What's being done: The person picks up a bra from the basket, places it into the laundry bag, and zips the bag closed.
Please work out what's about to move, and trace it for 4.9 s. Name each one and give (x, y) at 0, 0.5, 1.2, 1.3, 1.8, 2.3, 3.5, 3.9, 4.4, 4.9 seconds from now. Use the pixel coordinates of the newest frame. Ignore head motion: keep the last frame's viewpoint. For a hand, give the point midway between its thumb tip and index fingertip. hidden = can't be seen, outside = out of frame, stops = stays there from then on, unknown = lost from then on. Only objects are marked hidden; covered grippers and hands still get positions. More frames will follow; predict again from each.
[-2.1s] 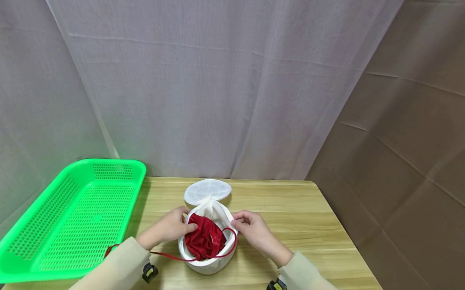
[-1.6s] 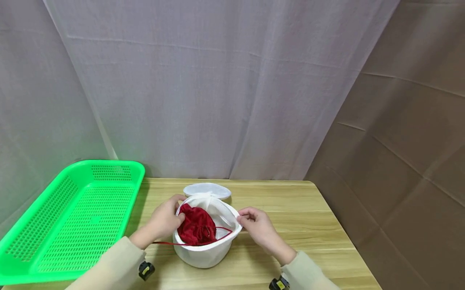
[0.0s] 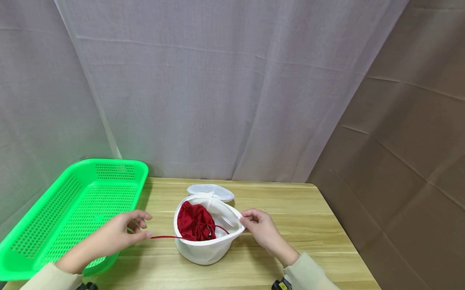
left hand: (161, 227) (157, 235) (152, 215) (155, 211) (180, 199) (203, 195) (211, 221) (207, 204) (196, 197) (196, 202)

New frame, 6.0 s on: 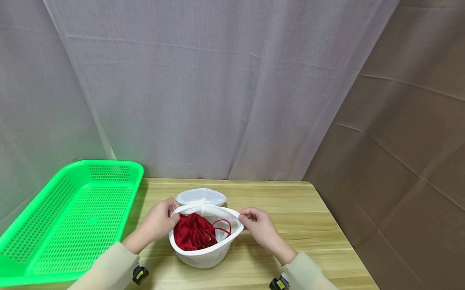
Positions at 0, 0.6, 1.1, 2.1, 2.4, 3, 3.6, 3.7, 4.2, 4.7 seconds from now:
left hand: (187, 213) (188, 204) (185, 192) (186, 201) (187, 203) (185, 194) (185, 185) (185, 185) (184, 186) (185, 197)

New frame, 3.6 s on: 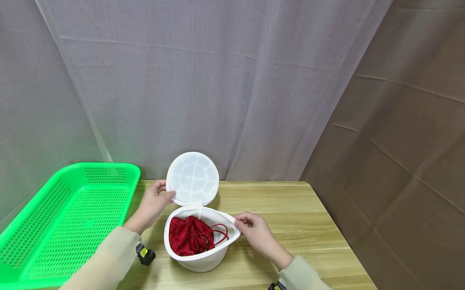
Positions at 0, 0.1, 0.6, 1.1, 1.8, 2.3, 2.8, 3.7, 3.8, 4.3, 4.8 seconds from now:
white mesh laundry bag: (201, 236) (200, 236) (200, 236) (201, 236) (203, 235) (202, 236) (201, 236) (202, 238) (200, 238) (199, 245) (198, 250)
left hand: (182, 187) (182, 186) (182, 188) (182, 198) (181, 222) (180, 214) (187, 215) (192, 216) (192, 215) (195, 216) (199, 217)
right hand: (242, 220) (242, 220) (243, 220) (243, 221) (242, 220) (243, 217) (238, 218) (235, 218) (235, 217) (230, 212) (224, 211)

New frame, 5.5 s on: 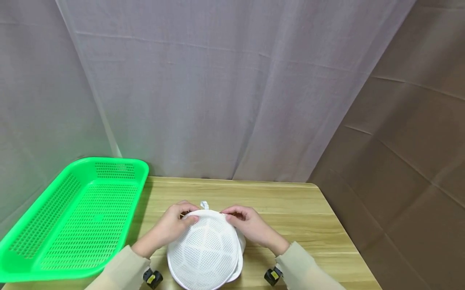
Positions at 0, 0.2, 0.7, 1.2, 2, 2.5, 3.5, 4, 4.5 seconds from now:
right hand: (232, 215) (232, 215) (237, 214) (239, 213) (241, 212) (241, 211) (240, 214) stops

